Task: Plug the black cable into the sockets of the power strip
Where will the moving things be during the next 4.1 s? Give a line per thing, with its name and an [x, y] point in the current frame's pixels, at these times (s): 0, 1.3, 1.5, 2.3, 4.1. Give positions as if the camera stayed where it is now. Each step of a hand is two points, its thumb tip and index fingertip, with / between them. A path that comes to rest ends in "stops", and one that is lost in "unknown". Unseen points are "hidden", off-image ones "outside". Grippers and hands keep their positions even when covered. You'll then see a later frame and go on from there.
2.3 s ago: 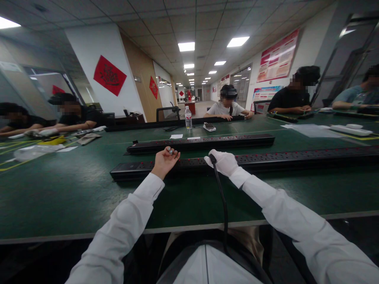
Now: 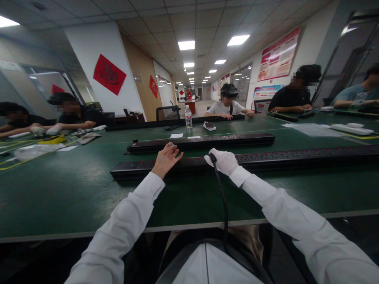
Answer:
black power cable with plug: [224, 199] [224, 198] [223, 198] [224, 197] [221, 187]
left hand: [173, 147]/[171, 144] [174, 150]/[170, 151] stops
right hand: [207, 157]/[212, 156] [207, 156]/[213, 156] [207, 157]/[213, 156] [207, 155]/[214, 156] [199, 149]/[204, 153]

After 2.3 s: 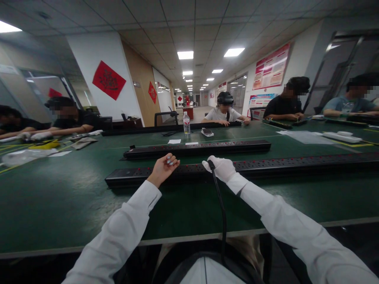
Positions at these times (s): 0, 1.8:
black power cable with plug: [222, 206] [219, 195]
right hand: [205, 162]/[212, 163] [197, 156]/[202, 160]

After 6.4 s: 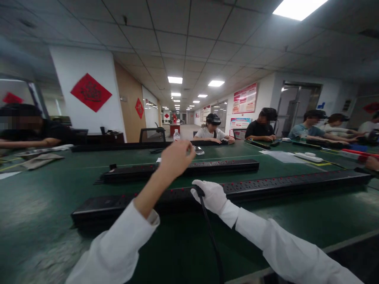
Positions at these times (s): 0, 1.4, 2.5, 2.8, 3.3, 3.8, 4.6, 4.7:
black power cable with plug: [211, 232] [208, 227] [206, 218] stops
right hand: [195, 190]/[195, 183] [193, 187]/[197, 188] [193, 185]/[198, 187] [192, 185]/[198, 187] [191, 190]/[199, 186] [191, 191]/[202, 192] [193, 194]/[200, 195] [193, 193]/[201, 195]

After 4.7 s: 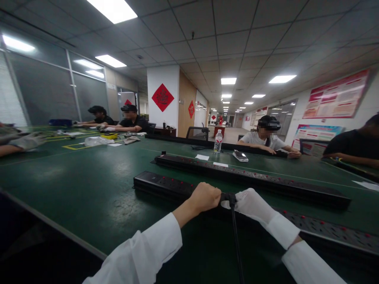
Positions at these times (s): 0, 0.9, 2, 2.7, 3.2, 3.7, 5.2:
black power cable with plug: [236, 238] [235, 232] [235, 238] [238, 251] [237, 269] stops
left hand: [219, 193]/[214, 198] [223, 192]/[215, 200] [222, 193]/[215, 200] [222, 192]/[215, 199] [225, 193]/[214, 201] [225, 193]/[215, 200] [211, 185]/[209, 184]
right hand: [224, 202]/[234, 208] [225, 200]/[232, 205] [226, 202]/[237, 207] [224, 202]/[238, 203] [223, 203]/[237, 201] [223, 203]/[237, 201] [223, 196]/[230, 194]

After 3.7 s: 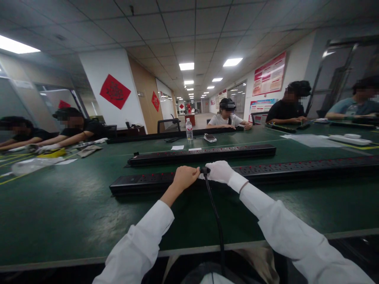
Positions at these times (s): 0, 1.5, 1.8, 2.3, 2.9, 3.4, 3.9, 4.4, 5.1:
black power cable with plug: [216, 215] [216, 214] [217, 213] [233, 207] [230, 203] [219, 209] stops
long black power strip with red indicators: [249, 173] [249, 173] [249, 173] [262, 171] [259, 172] stops
left hand: [199, 168]/[193, 177] [187, 167]/[186, 166] [188, 167]/[187, 167] [192, 165]/[186, 171] [195, 166]/[189, 174] [194, 166]/[190, 176] [191, 164]/[187, 174] [190, 165]/[189, 166] [190, 167]/[190, 167]
right hand: [199, 176]/[210, 172] [198, 171]/[203, 169] [200, 171]/[207, 169] [213, 160]/[217, 164] [201, 164]/[206, 167] [201, 168]/[206, 170] stops

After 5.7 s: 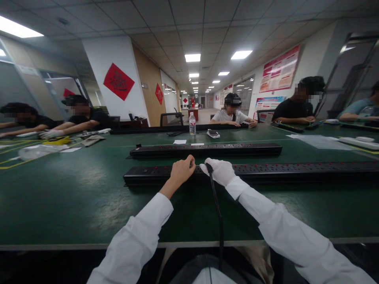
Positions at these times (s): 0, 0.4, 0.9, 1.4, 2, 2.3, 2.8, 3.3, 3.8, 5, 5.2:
left hand: [193, 163]/[193, 161] [193, 163]/[192, 160] [192, 163]/[193, 160] [192, 163]/[192, 159] [192, 163]/[192, 159] [192, 163]/[192, 159] [195, 165]/[195, 162] [198, 167]/[199, 164] stops

